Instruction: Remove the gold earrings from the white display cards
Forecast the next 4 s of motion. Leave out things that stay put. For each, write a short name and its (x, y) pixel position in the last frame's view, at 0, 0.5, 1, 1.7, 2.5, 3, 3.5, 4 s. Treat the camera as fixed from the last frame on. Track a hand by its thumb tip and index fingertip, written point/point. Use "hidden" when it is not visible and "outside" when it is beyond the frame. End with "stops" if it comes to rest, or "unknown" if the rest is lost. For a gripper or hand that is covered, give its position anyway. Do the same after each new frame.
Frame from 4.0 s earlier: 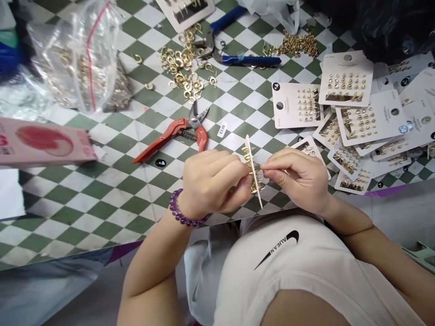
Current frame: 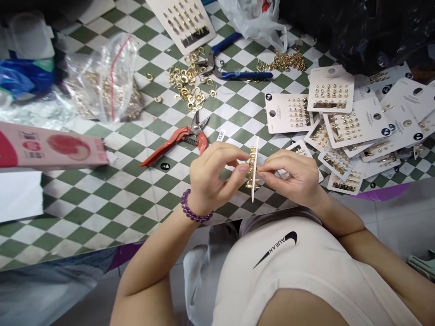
left hand: (246, 164)/(248, 164) (249, 163)/(257, 163) (252, 165)/(262, 160) (255, 164)/(253, 166) (252, 166)/(250, 167) stops
right hand: (259, 173)/(259, 174) (259, 178)/(257, 176) (264, 176)/(262, 174) (268, 167)/(271, 164) (257, 169)/(259, 168) stops

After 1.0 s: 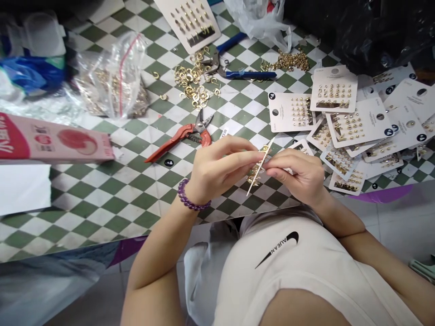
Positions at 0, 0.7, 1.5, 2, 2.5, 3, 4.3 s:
left hand: (254, 162)/(264, 158) (257, 161)/(255, 163) (254, 163)/(253, 164) (253, 162)/(252, 164) (255, 162)/(252, 164) (255, 161)/(251, 164) (251, 163)/(252, 168)
right hand: (267, 173)/(264, 171) (271, 164)/(273, 162) (260, 166)/(261, 165) (259, 166)/(261, 165) (260, 165)/(262, 165) (260, 165)/(262, 165) (264, 163)/(260, 165)

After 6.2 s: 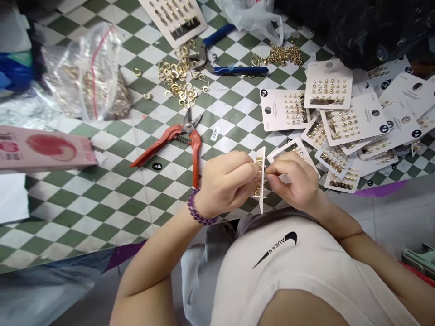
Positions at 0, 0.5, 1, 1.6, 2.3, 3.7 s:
white display card with gold earrings: (260, 179) (260, 179) (259, 180) (258, 179) (255, 180) (251, 177)
right hand: (267, 176)/(267, 175) (267, 177)/(266, 174) (265, 176)/(265, 176) (266, 175)/(267, 173) (261, 178)/(259, 177) (257, 175)/(257, 177)

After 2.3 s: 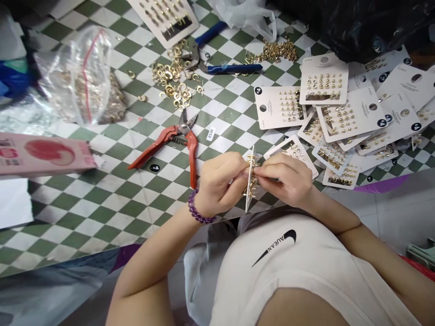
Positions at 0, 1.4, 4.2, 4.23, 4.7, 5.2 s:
white display card with gold earrings: (250, 178) (246, 177) (241, 166) stops
left hand: (247, 168)/(249, 181) (243, 170)/(245, 180) (235, 160)/(236, 170) (235, 160)/(236, 170) (234, 160)/(237, 170) (235, 162)/(235, 173)

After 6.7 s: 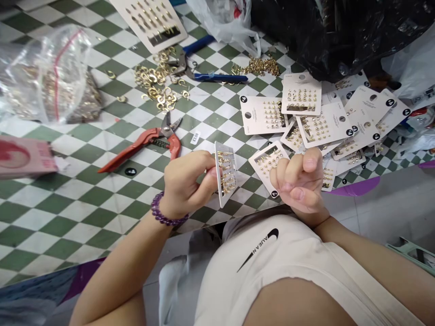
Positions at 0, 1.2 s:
white display card with gold earrings: (226, 173) (360, 117)
left hand: (215, 168)/(215, 180) (260, 217)/(271, 214)
right hand: (290, 194)/(309, 182) (376, 175)/(346, 190)

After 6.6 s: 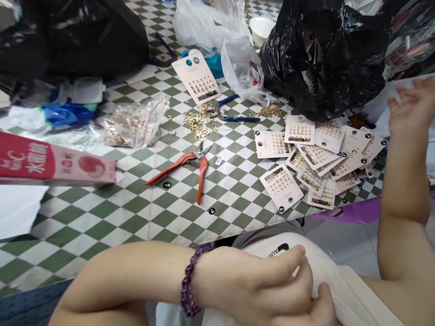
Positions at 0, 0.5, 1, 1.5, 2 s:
left hand: (303, 302)/(320, 300) (308, 302)/(321, 283) (287, 257)/(299, 264) (289, 271)/(297, 268) (291, 285)/(273, 275)
right hand: (403, 95)/(409, 83) (385, 89)/(419, 55) (295, 243)/(287, 225) (323, 256)/(297, 245) (336, 258)/(301, 255)

